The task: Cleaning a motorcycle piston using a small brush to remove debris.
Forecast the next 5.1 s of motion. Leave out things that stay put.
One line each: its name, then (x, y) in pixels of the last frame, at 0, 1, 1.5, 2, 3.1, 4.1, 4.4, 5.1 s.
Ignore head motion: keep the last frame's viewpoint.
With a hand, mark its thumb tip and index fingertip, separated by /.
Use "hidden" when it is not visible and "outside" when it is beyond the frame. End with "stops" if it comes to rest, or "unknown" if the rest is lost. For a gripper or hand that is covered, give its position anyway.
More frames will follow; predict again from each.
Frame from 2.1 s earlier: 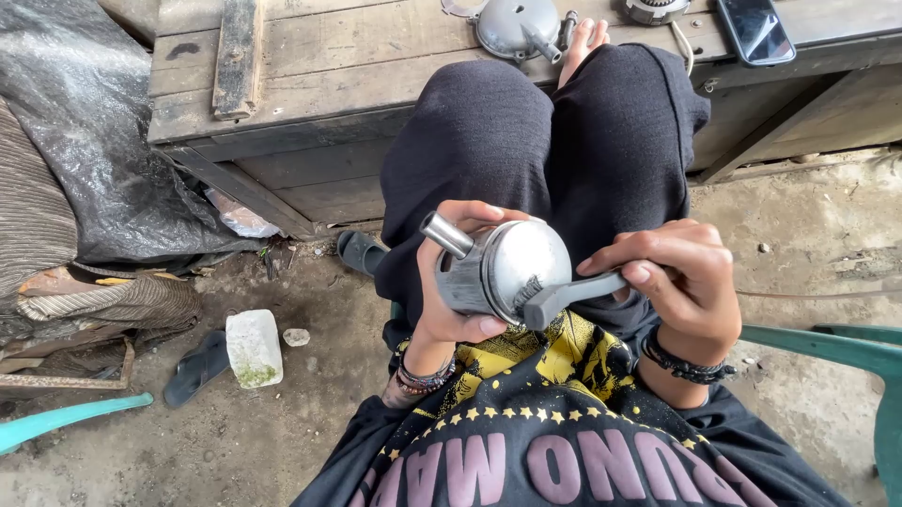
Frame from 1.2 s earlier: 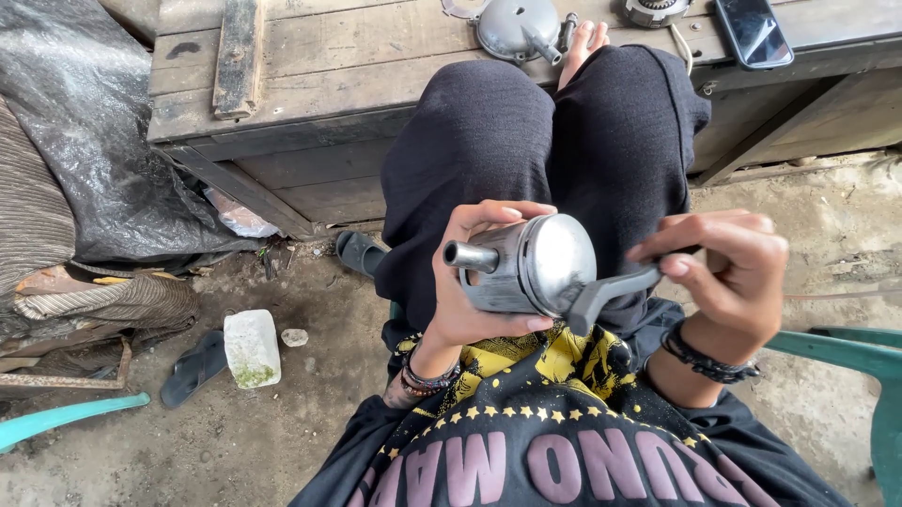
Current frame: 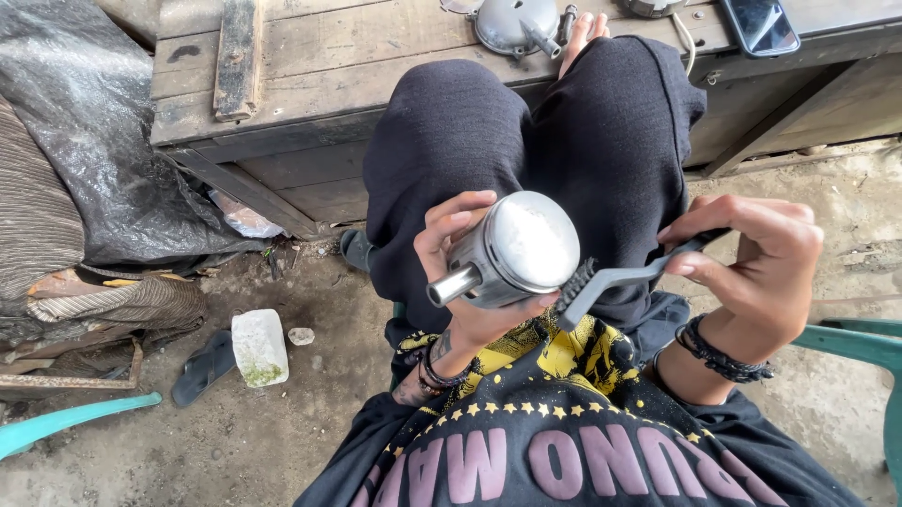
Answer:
silver metal piston with wrist pin: (513, 252) (548, 258) (542, 258) (531, 266) (534, 268) (552, 265) (559, 262) (539, 259)
small dark gray brush: (637, 273) (634, 230) (634, 291) (674, 330) (647, 342) (636, 337) (629, 334) (626, 335)
left hand: (552, 289)/(464, 211) (580, 295)/(536, 216) (566, 309)/(514, 200) (524, 302)/(508, 192) (564, 322)/(532, 235) (575, 292)/(555, 255) (548, 321)/(560, 262) (589, 296)/(530, 222)
right hand: (658, 279)/(673, 234) (576, 306)/(581, 192) (577, 299)/(580, 195) (575, 316)/(586, 207) (570, 309)/(588, 210) (572, 309)/(582, 194) (578, 318)/(576, 188) (570, 315)/(579, 194)

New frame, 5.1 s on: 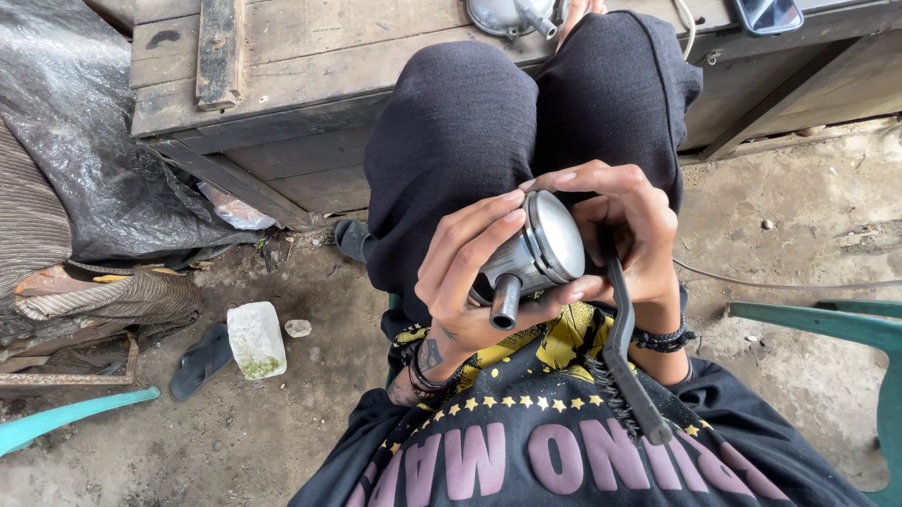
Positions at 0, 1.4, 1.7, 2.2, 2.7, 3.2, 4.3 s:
silver metal piston with wrist pin: (530, 249) (530, 251) (528, 252) (530, 258) (532, 251) (530, 255) (459, 271)
small dark gray brush: (620, 327) (633, 331) (629, 330) (627, 333) (622, 334) (624, 333) (642, 291)
left hand: (582, 287)/(520, 211) (571, 272)/(531, 216) (570, 274)/(533, 218) (572, 290)/(539, 229) (562, 282)/(541, 257) (558, 278)/(541, 270) (458, 325)/(427, 226)
right hand: (562, 308)/(571, 181) (555, 291)/(565, 191) (554, 292)/(563, 190) (555, 310)/(552, 198) (549, 314)/(545, 199) (551, 316)/(541, 197) (566, 260)/(558, 210)

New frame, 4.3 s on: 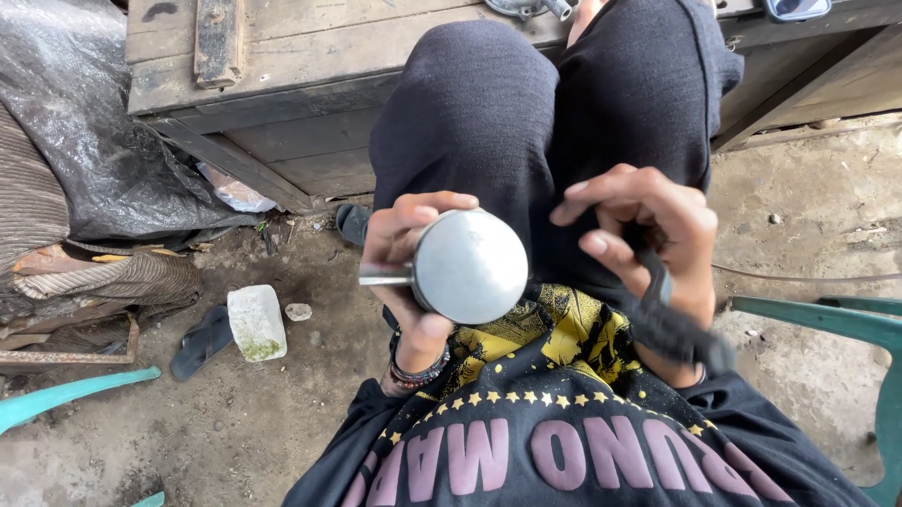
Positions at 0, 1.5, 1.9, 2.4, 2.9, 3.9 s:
silver metal piston with wrist pin: (468, 266) (499, 286) (505, 285) (514, 282) (523, 282) (558, 306)
small dark gray brush: (658, 293) (641, 250) (626, 249) (614, 248) (634, 254) (624, 325)
left hand: (466, 323)/(436, 218) (513, 349)/(478, 235) (517, 346)/(476, 237) (524, 342)/(484, 233) (535, 344)/(497, 234) (512, 391)/(485, 262)
right hand: (579, 258)/(572, 205) (639, 251)/(643, 214) (630, 259)/(633, 229) (632, 247)/(636, 220) (675, 256)/(667, 226) (560, 379)/(551, 248)

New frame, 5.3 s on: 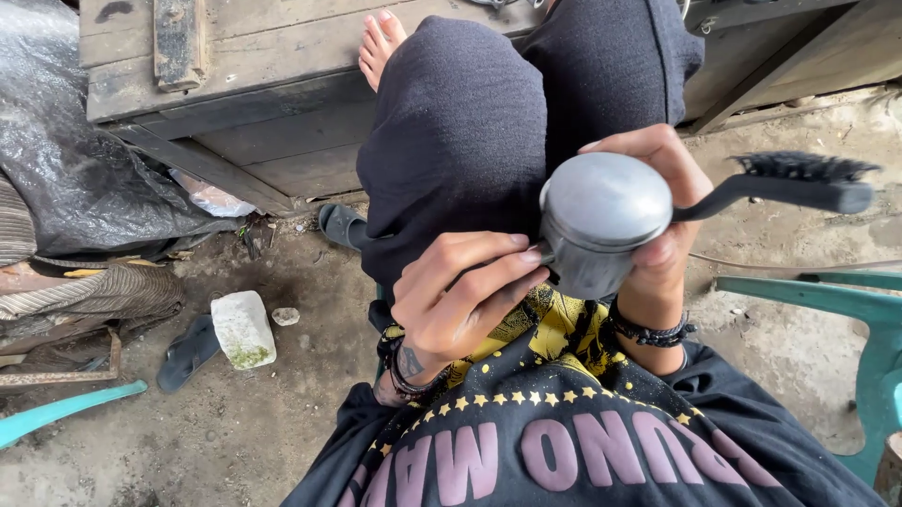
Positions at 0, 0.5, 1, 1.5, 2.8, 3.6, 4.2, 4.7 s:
silver metal piston with wrist pin: (603, 223) (594, 219) (598, 264) (486, 237) (510, 289) (523, 290) (513, 290) (504, 289)
small dark gray brush: (738, 189) (724, 179) (804, 234) (752, 247) (601, 255) (613, 255) (590, 310) (582, 294)
left hand: (550, 267)/(528, 254) (533, 250)/(528, 223) (553, 294)/(540, 292) (486, 293)/(466, 258) (508, 227)/(506, 199) (518, 264)/(524, 233) (521, 263)/(520, 231) (520, 259)/(509, 238)
right hand: (662, 253)/(607, 149) (607, 247)/(614, 146) (637, 228)/(659, 171) (698, 300)/(677, 155) (608, 248)/(606, 247) (617, 264)/(624, 243) (594, 318)/(606, 298) (577, 334)/(596, 311)

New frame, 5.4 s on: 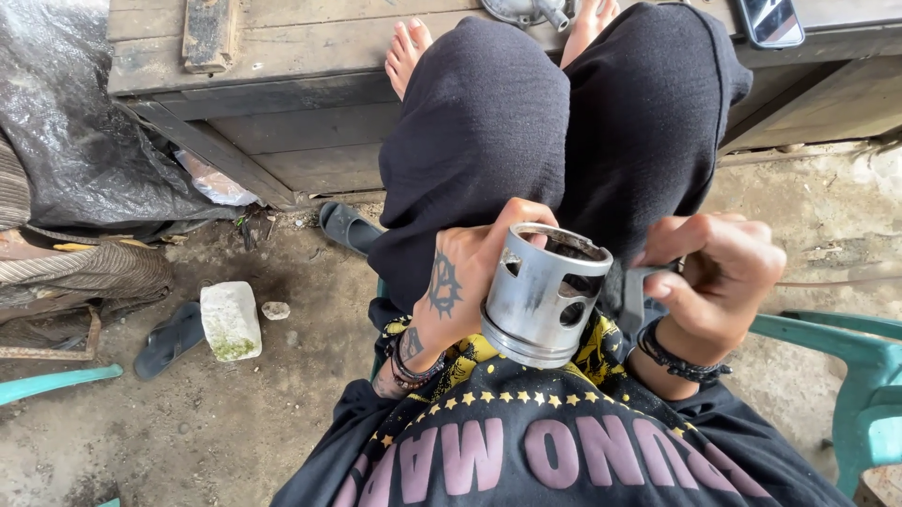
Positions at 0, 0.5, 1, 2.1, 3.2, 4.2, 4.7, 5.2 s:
silver metal piston with wrist pin: (545, 294) (541, 298) (568, 288) (528, 299) (525, 298) (523, 300) (521, 297) (506, 291)
small dark gray brush: (640, 276) (645, 263) (641, 264) (710, 257) (619, 247) (629, 257) (654, 255) (613, 287)
left hand: (546, 237)/(548, 227) (546, 241)/(552, 231) (544, 243)/(556, 222) (544, 241)/(549, 241) (548, 245)/(549, 237) (545, 250)/(550, 242) (548, 264)/(547, 237) (534, 252)/(542, 240)
right hand: (642, 276)/(655, 259) (640, 266)/(649, 254) (644, 263)/(663, 252) (647, 261)/(642, 209) (608, 284)/(581, 241) (657, 270)/(644, 250) (629, 288)/(618, 256) (614, 305)/(585, 256)

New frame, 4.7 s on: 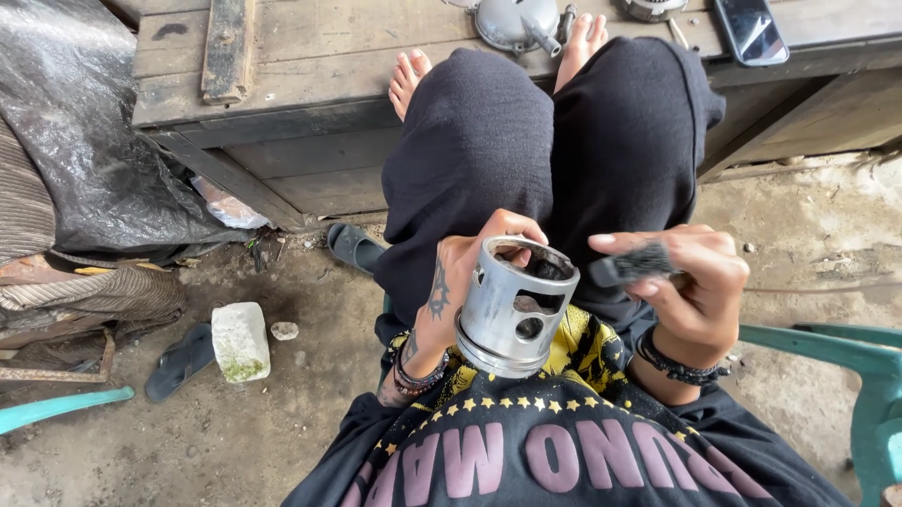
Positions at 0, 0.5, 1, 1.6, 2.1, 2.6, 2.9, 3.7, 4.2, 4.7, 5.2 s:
silver metal piston with wrist pin: (516, 306) (501, 300) (513, 303) (532, 287) (569, 279) (526, 328) (491, 310) (482, 308) (542, 286) (522, 312) (517, 309)
small dark gray brush: (641, 263) (603, 294) (631, 298) (607, 275) (648, 220) (580, 259) (633, 266) (570, 343) (625, 235) (604, 240) (617, 254)
left hand: (541, 273)/(538, 248) (527, 262)/(534, 250) (528, 252)/(536, 242) (534, 266)/(524, 220) (588, 334)/(523, 199) (503, 313)/(541, 299) (496, 309)/(507, 244) (498, 392)/(506, 244) (482, 355)/(510, 208) (511, 386)/(481, 208) (599, 328)/(530, 345)
right hand: (618, 295)/(608, 265) (604, 311)/(576, 266) (625, 297)/(599, 257) (530, 359)/(560, 227) (671, 326)/(542, 216) (608, 366)/(498, 244) (666, 290)/(569, 213) (499, 388)/(480, 244) (625, 281)/(542, 249) (592, 263)/(529, 265) (599, 312)/(510, 296)

